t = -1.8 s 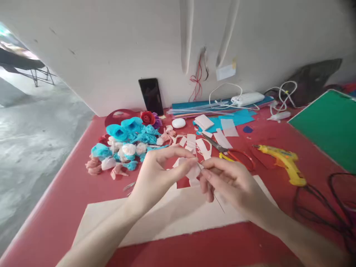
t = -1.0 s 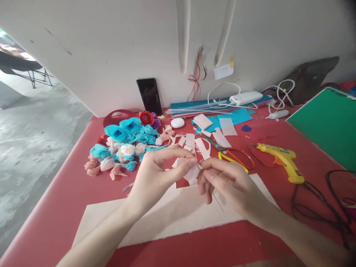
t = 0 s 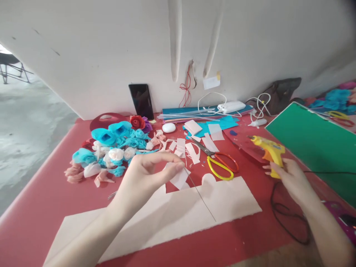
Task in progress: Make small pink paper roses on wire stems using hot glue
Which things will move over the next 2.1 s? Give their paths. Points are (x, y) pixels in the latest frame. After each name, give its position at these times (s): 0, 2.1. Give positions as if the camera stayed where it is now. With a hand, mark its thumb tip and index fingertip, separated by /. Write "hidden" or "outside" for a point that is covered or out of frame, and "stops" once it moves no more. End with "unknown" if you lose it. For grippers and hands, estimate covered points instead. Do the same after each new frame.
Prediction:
pink paper petal: (179, 177) (171, 170)
thin wire stem: (202, 198) (183, 186)
left hand: (182, 164)/(183, 171) (175, 156)/(176, 163)

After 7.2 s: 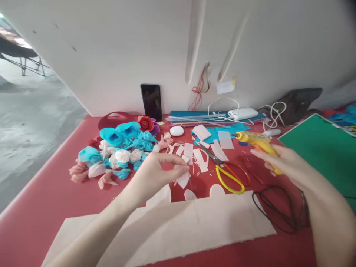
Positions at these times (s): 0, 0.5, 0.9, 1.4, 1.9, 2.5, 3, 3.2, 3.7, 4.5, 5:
pink paper petal: (182, 178) (188, 182) (188, 201) (193, 210) (198, 222) (197, 221) (199, 217) (199, 219) (199, 219) (197, 210) (205, 186)
thin wire stem: (192, 189) (210, 214) (216, 217) (219, 240) (220, 256) (214, 253) (210, 245) (209, 246) (210, 245) (210, 231) (215, 219)
left hand: (188, 169)/(189, 174) (194, 169)/(193, 175) (197, 180)/(193, 191) (205, 190)/(202, 204) (210, 205)/(215, 218) (209, 202)/(213, 213) (208, 199)/(210, 208) (208, 201)/(210, 211) (210, 202)/(210, 210) (205, 192)/(205, 201) (191, 163)/(211, 191)

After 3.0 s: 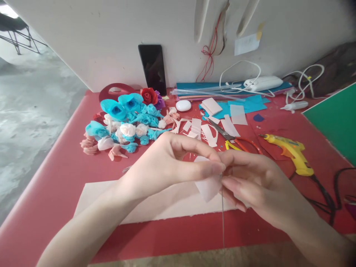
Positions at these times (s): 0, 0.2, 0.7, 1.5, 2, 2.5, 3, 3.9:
pink paper petal: (209, 184) (209, 185) (210, 186) (208, 178) (218, 153) (223, 150) (220, 153) (220, 153)
thin wire stem: (222, 209) (221, 210) (222, 209) (222, 196) (228, 186) (227, 180) (226, 176) (228, 177)
left hand: (221, 167)/(224, 175) (221, 168)/(224, 178) (224, 170)/(224, 176) (218, 159)/(218, 168) (203, 126)/(226, 157) (228, 155)/(254, 165) (229, 161)/(247, 171) (228, 163)/(247, 168)
right hand: (213, 182)/(217, 188) (213, 180)/(219, 188) (215, 179)/(221, 190) (215, 179)/(219, 190) (227, 166)/(232, 181) (229, 164)/(241, 183) (228, 164)/(238, 181) (225, 163)/(238, 178)

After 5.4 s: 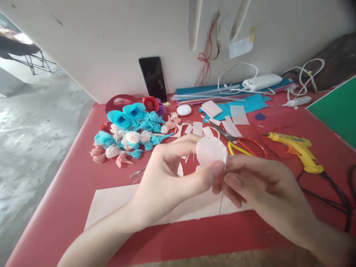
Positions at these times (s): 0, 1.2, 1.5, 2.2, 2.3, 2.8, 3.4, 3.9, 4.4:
thin wire stem: (222, 194) (222, 193) (221, 191) (221, 191) (221, 191) (219, 184) (223, 186) stops
left hand: (221, 165)/(221, 188) (226, 168)/(230, 175) (228, 169)/(232, 177) (226, 168)/(232, 177) (225, 167)/(232, 176) (222, 158)/(224, 176) (220, 160)/(238, 172) (223, 162)/(237, 181) (221, 157)/(248, 171)
right hand: (219, 177)/(220, 190) (220, 176)/(223, 186) (221, 176)/(223, 184) (219, 176)/(222, 187) (218, 174)/(220, 183) (216, 172)/(212, 173) (217, 171)/(214, 171) (216, 173)/(215, 170) (217, 174)/(215, 163)

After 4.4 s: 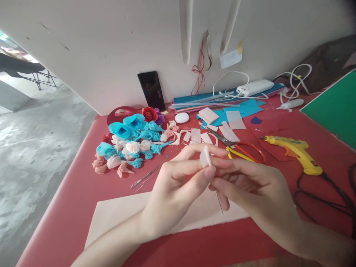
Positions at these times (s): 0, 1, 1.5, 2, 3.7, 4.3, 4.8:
pink paper petal: (205, 157) (204, 155) (213, 157) (223, 157) (244, 148) (235, 167) (240, 164)
thin wire stem: (217, 193) (221, 197) (216, 198) (204, 194) (201, 154) (177, 190) (180, 186)
left hand: (214, 166)/(240, 178) (212, 165)/(243, 159) (218, 170)/(234, 151) (217, 171)/(232, 168) (239, 217)/(239, 217) (226, 179)/(238, 175) (220, 176)/(226, 183)
right hand: (212, 182)/(209, 172) (210, 177)/(206, 175) (212, 170)/(209, 178) (217, 172)/(213, 176) (236, 151)/(240, 154) (229, 169)/(235, 172) (230, 163)/(238, 169)

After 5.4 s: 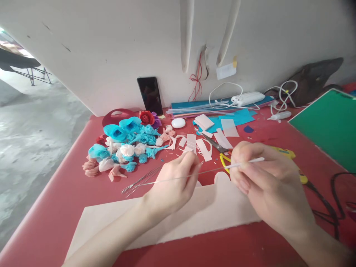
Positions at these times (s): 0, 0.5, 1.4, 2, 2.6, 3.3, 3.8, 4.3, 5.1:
pink paper petal: (246, 162) (238, 161) (227, 172) (259, 151) (288, 123) (220, 161) (286, 117) (238, 145) (220, 173)
thin wire stem: (186, 177) (180, 176) (169, 195) (197, 171) (231, 140) (194, 181) (246, 135) (189, 162) (175, 187)
left hand: (197, 167)/(199, 177) (201, 164)/(204, 165) (208, 182)/(211, 187) (193, 168)/(196, 171) (186, 147)/(188, 150) (208, 170)/(210, 186) (201, 167)/(201, 179) (200, 162)/(210, 157) (212, 183)/(222, 184)
right hand: (233, 162)/(238, 171) (228, 161)/(234, 171) (218, 171)/(224, 178) (245, 151)/(253, 157) (280, 126)/(283, 128) (218, 162)/(219, 165) (277, 122)/(285, 127) (232, 145)/(235, 151) (215, 174)/(219, 179)

